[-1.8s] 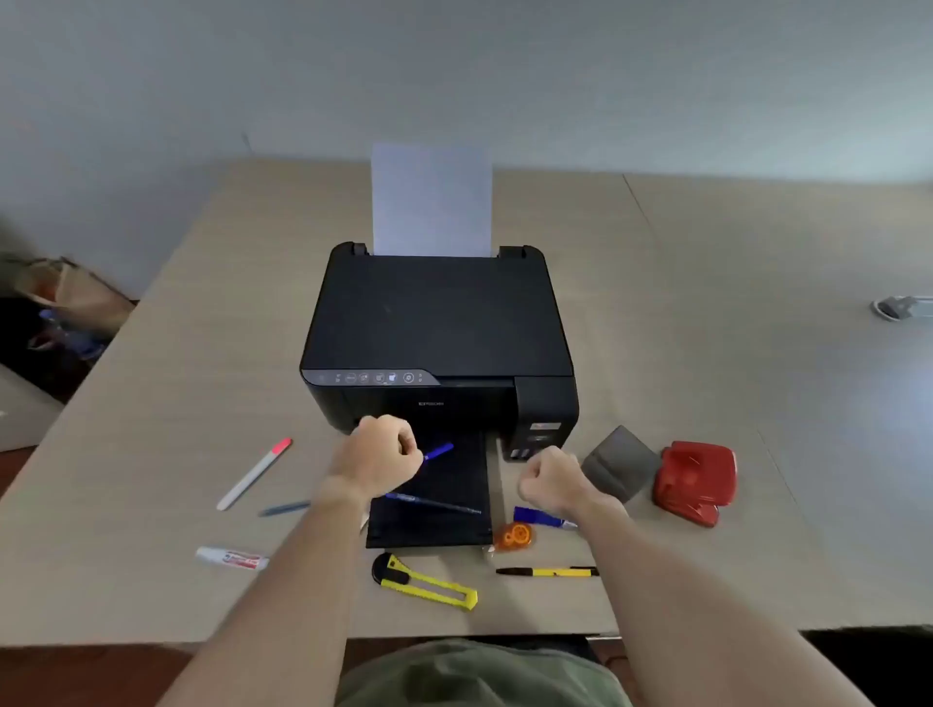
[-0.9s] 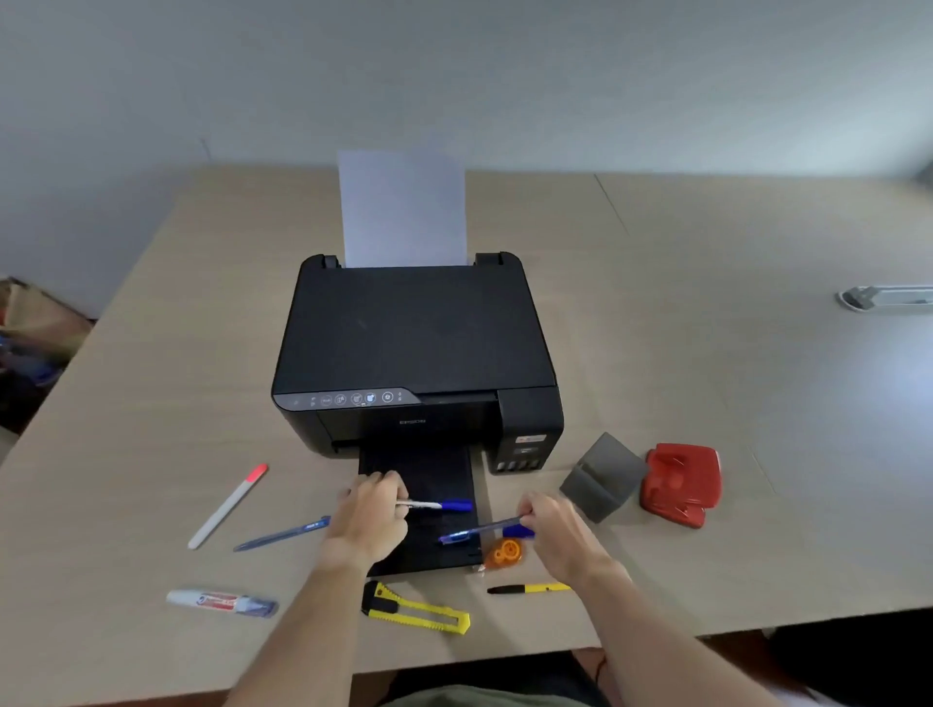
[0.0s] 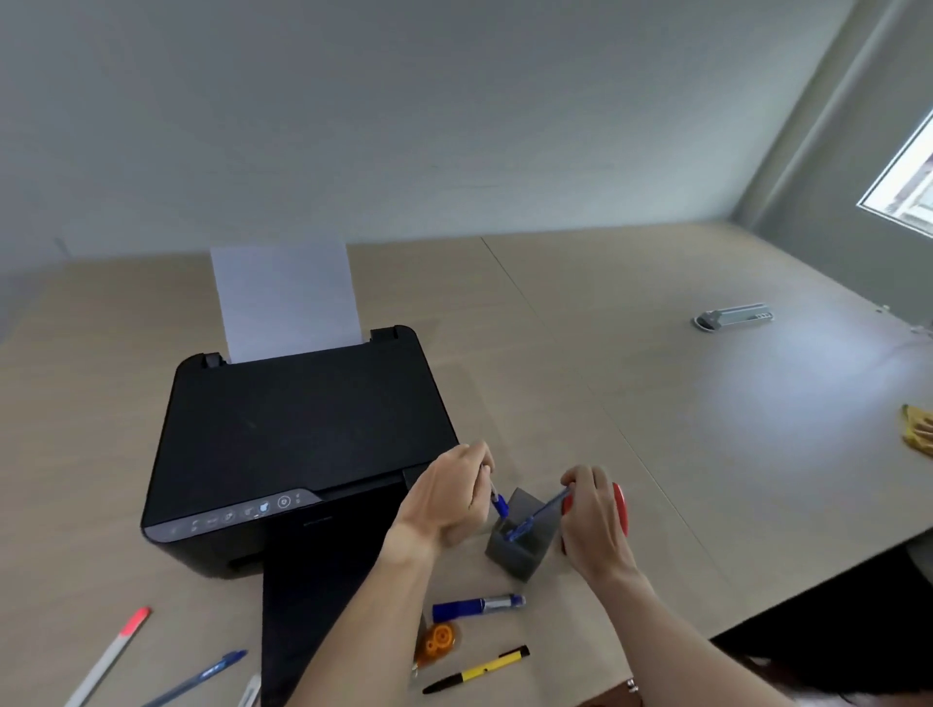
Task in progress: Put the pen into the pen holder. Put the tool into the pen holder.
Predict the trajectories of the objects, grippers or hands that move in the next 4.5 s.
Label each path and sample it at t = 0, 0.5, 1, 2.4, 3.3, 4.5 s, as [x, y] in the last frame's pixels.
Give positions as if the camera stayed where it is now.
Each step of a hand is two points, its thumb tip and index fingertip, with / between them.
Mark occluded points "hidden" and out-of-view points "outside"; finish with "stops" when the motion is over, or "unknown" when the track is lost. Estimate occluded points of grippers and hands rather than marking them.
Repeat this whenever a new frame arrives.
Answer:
white pen with blue cap: [496, 500] [518, 523] [539, 544] stops
blue ballpoint pen: [538, 515] [561, 512] [542, 521] [542, 521] hidden hidden
thick blue marker: [478, 605] [478, 605] [478, 605] [496, 606] [561, 515] [550, 524]
yellow and black pen: [477, 671] [477, 671] [477, 671] [489, 624] [510, 503] [500, 520]
left hand: [483, 462]/[485, 476] [514, 483]/[511, 494] [491, 508]/[499, 516] [462, 623]/[460, 632] [512, 462]/[509, 475] outside
right hand: [572, 507]/[559, 489] [584, 506]/[575, 498] [586, 601]/[571, 596] [537, 595]/[534, 595] [585, 496]/[573, 495] [424, 674]/[438, 611]

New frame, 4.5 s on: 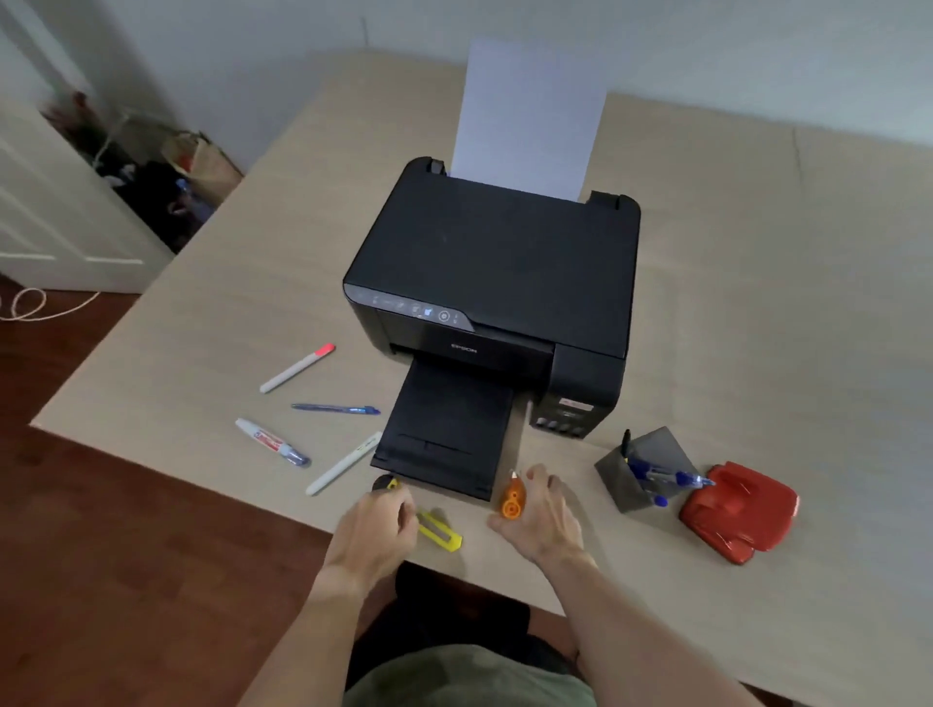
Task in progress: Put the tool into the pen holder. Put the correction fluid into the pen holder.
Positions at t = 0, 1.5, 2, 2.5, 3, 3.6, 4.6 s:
yellow utility knife: [423, 520] [578, 450] [634, 450] [660, 469] stops
orange correction tape: [512, 499] [664, 451] [644, 455] stops
correction fluid pen: [273, 442] [273, 442] [273, 442] [273, 442] [273, 442] [276, 455] [318, 386]
white marker pen: [344, 464] [344, 464] [344, 464] [344, 464] [344, 464] [327, 473] [395, 401]
left hand: [406, 509]/[411, 519] [586, 465]/[588, 453] [666, 454]/[662, 447] [568, 447]/[572, 467] [321, 445]/[324, 457] [230, 445]/[259, 433] [312, 362]/[306, 382]
right hand: [489, 517]/[524, 481] [659, 461]/[682, 435] [722, 496]/[716, 489] [650, 536]/[645, 560] [408, 450]/[412, 463] [315, 476]/[310, 466] [390, 407]/[396, 370]

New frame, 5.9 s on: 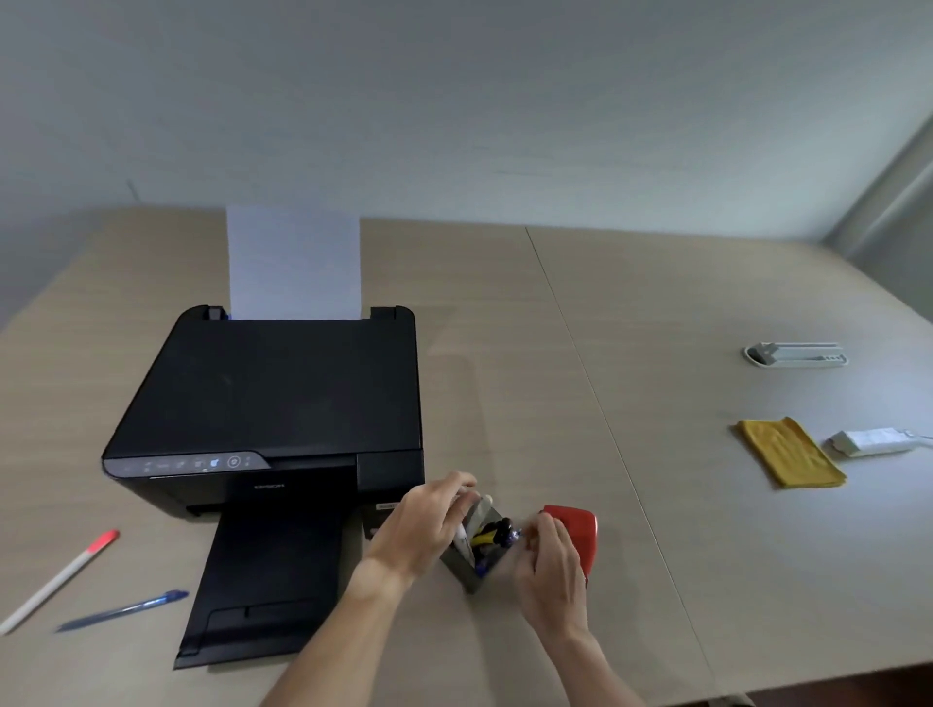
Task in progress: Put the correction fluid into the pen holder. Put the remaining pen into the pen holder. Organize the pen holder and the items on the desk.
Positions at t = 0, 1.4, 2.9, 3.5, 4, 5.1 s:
white pen with red cap: [58, 582] [62, 576] [389, 571] [467, 510] hidden hidden
blue ballpoint pen: [123, 609] [76, 607] [473, 533] [493, 514] [439, 287] [439, 287]
gray square pen holder: [477, 551] [477, 551] [477, 551] [477, 551] [484, 551] [493, 512]
left hand: [474, 489]/[475, 487] outside/[6, 622] [404, 506]/[419, 498] [473, 471]/[479, 466] [493, 544]/[486, 514] [486, 505]/[478, 476]
right hand: [533, 548]/[521, 542] [121, 625]/[136, 597] [515, 535]/[503, 518] [509, 508]/[497, 481] [564, 544]/[561, 517] [573, 591]/[569, 545]

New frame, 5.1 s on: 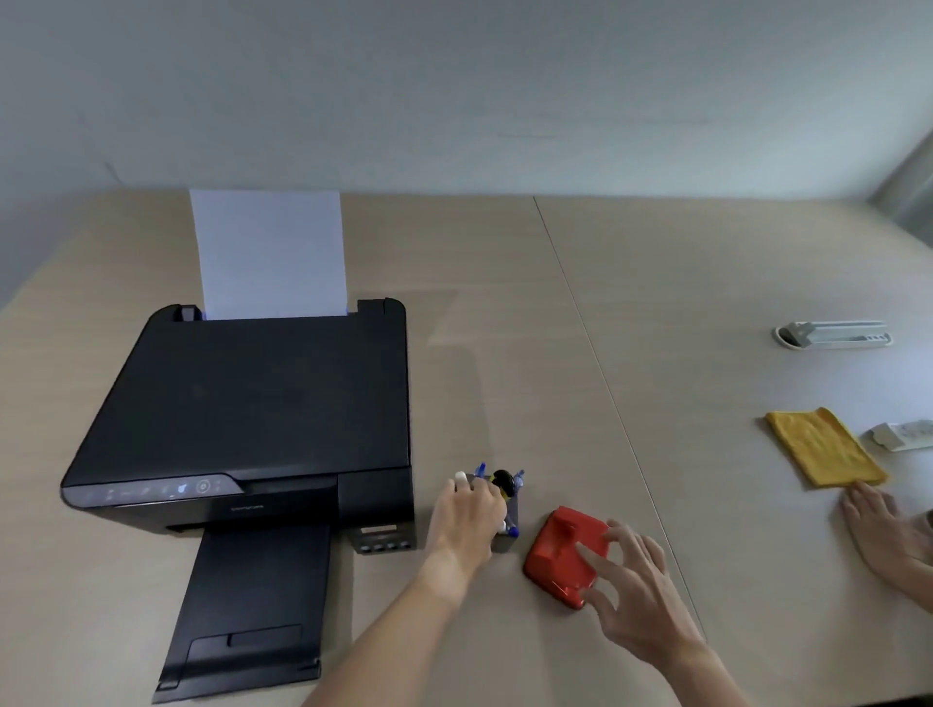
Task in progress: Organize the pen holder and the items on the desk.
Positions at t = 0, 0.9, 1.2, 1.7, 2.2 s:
gray square pen holder: [496, 518] [449, 388] [447, 370] [447, 366] [448, 361]
red hole punch: [569, 554] [496, 394] [491, 370] stops
left hand: [484, 520]/[475, 488] [433, 389]/[439, 377] [435, 367]/[441, 355] [437, 364]/[439, 352] [437, 374]/[435, 334]
right hand: [579, 613]/[575, 563] [502, 401]/[505, 386] [497, 375]/[499, 368] [494, 372]/[498, 361] [530, 441]/[536, 415]

